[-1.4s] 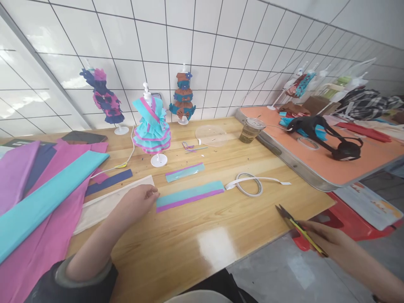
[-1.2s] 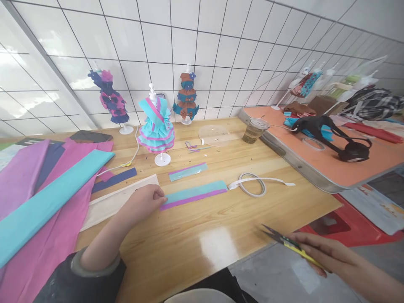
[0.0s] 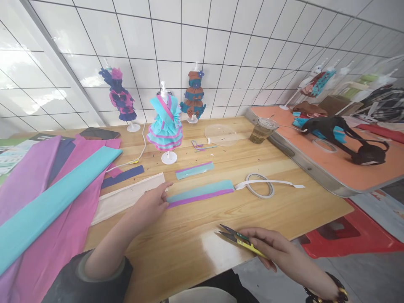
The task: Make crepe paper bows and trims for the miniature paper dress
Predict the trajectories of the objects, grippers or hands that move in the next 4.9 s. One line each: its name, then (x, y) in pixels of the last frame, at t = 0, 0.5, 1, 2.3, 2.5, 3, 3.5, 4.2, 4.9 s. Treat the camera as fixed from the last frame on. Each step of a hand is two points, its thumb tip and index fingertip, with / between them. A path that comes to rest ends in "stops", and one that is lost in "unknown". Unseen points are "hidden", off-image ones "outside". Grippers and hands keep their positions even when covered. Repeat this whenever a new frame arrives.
yellow and black thread snips: (241, 240) (242, 239) (243, 239) (261, 224) (259, 223) (251, 217) (248, 209) (249, 210) (254, 215)
long blue and purple crepe paper strip: (200, 193) (201, 195) (200, 193) (203, 195) (204, 195) (205, 191) (206, 189) (210, 192) (228, 204)
left hand: (165, 203)/(172, 185) (166, 204)/(174, 183) (168, 204)/(175, 185) (180, 207)/(185, 183) (183, 204)/(188, 185) (185, 198)/(188, 180) (189, 196)/(192, 179) (199, 200)/(199, 181) (236, 220)/(229, 191)
right hand: (249, 238)/(237, 236) (250, 237)/(237, 235) (250, 237)/(237, 235) (261, 217)/(253, 222) (263, 214)/(249, 219) (253, 210)/(244, 218) (249, 203)/(241, 208) (249, 204)/(243, 211) (256, 208)/(247, 215)

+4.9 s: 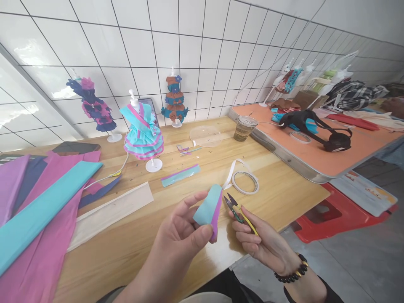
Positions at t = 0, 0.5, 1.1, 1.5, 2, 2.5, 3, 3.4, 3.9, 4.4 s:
yellow and black thread snips: (240, 215) (243, 217) (244, 220) (245, 220) (243, 230) (237, 240) (228, 226) (224, 220) (223, 222) (210, 230)
long blue and purple crepe paper strip: (210, 208) (221, 215) (225, 218) (223, 215) (191, 208) (171, 214) (168, 215) (166, 214) (162, 214) (135, 215)
roll of white double-sided tape: (245, 182) (245, 182) (245, 182) (245, 182) (242, 188) (236, 193) stops
left hand: (212, 227)/(207, 196) (231, 234)/(222, 202) (234, 239)/(221, 200) (231, 233)/(218, 195) (165, 220)/(164, 191) (137, 229)/(142, 201) (131, 230)/(137, 205) (128, 230)/(133, 206) (121, 228)/(125, 206) (100, 227)/(102, 202)
right hand: (241, 207)/(233, 215) (243, 210)/(234, 217) (244, 213)/(236, 223) (246, 213)/(237, 222) (242, 219)/(231, 229) (235, 229)/(223, 239) (227, 213)/(215, 222) (224, 211)/(214, 219) (221, 213)/(214, 220) (214, 229)/(213, 240)

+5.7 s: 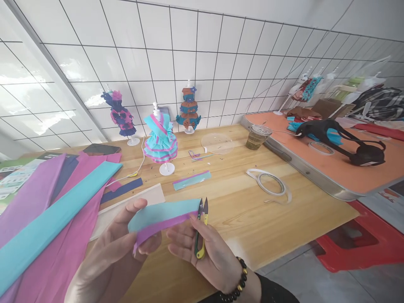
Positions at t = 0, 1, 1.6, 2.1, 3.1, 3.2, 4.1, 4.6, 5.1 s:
yellow and black thread snips: (201, 229) (227, 178) (201, 172) (188, 190) (187, 196) (186, 198) (185, 202) (187, 200) (187, 199)
long blue and purple crepe paper strip: (165, 215) (193, 210) (171, 209) (150, 193) (125, 202) (125, 202) (129, 204) (132, 205) (136, 205)
left hand: (137, 231)/(140, 205) (169, 220)/(177, 200) (180, 204)/(183, 205) (161, 186)/(163, 188) (156, 186)/(155, 185) (156, 186)/(155, 185) (163, 189)/(163, 195) (167, 188)/(164, 190) (168, 192)/(167, 194)
right hand: (193, 215)/(184, 224) (205, 187)/(220, 190) (190, 176)/(194, 191) (179, 204)/(178, 197) (188, 185)/(180, 201) (187, 187)/(180, 202) (184, 192)/(179, 206) (185, 188)/(182, 205) (186, 187)/(185, 205)

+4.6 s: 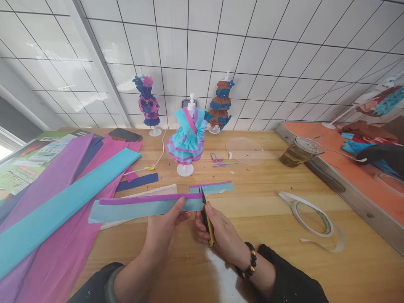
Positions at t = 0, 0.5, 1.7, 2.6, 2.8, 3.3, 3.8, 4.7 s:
yellow and black thread snips: (207, 216) (208, 215) (208, 215) (215, 198) (212, 203) (211, 207) (208, 209) (207, 210)
long blue and purple crepe paper strip: (146, 207) (151, 207) (154, 204) (159, 195) (161, 195) (164, 200) (157, 211) (158, 212)
left hand: (187, 197)/(182, 197) (186, 200)/(184, 201) (187, 199)/(183, 194) (191, 203)/(187, 194) (193, 205)/(189, 195) (164, 185)/(167, 184) (137, 173)/(144, 174) (137, 174)/(143, 173)
right hand: (208, 202)/(201, 220) (209, 201)/(203, 221) (209, 202)/(207, 221) (208, 206)/(205, 208) (201, 212)/(204, 218) (197, 216)/(204, 224) (195, 218)/(202, 226) (195, 219)/(201, 227)

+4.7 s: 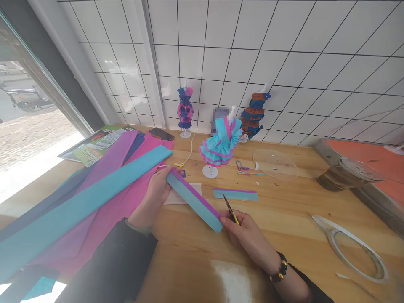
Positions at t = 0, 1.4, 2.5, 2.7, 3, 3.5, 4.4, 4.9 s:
yellow and black thread snips: (232, 211) (222, 220) (240, 210) (241, 208) stops
long blue and purple crepe paper strip: (194, 199) (190, 191) stops
left hand: (173, 167)/(176, 167) (215, 202)/(218, 202) (205, 188)/(214, 195) (209, 191)/(217, 199) (212, 196)/(220, 204) (218, 203)/(224, 214) (220, 214)/(228, 207) (218, 211)/(228, 205)
right hand: (219, 216)/(223, 225) (220, 224)/(215, 210) (229, 210)/(226, 215) (226, 209)/(223, 210) (230, 207)/(226, 208) (229, 208)/(222, 208) (229, 208)/(226, 214) (229, 206)/(223, 210)

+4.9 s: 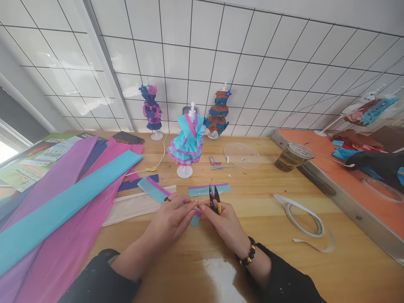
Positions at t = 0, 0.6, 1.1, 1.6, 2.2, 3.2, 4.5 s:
yellow and black thread snips: (215, 200) (215, 201) (217, 199) (219, 172) (213, 170) (221, 159) (223, 160)
right hand: (201, 204)/(197, 210) (200, 205)/(195, 210) (204, 204)/(203, 210) (228, 172)/(226, 173) (220, 169)/(215, 166) (218, 166)/(224, 166) (219, 169)/(227, 168)

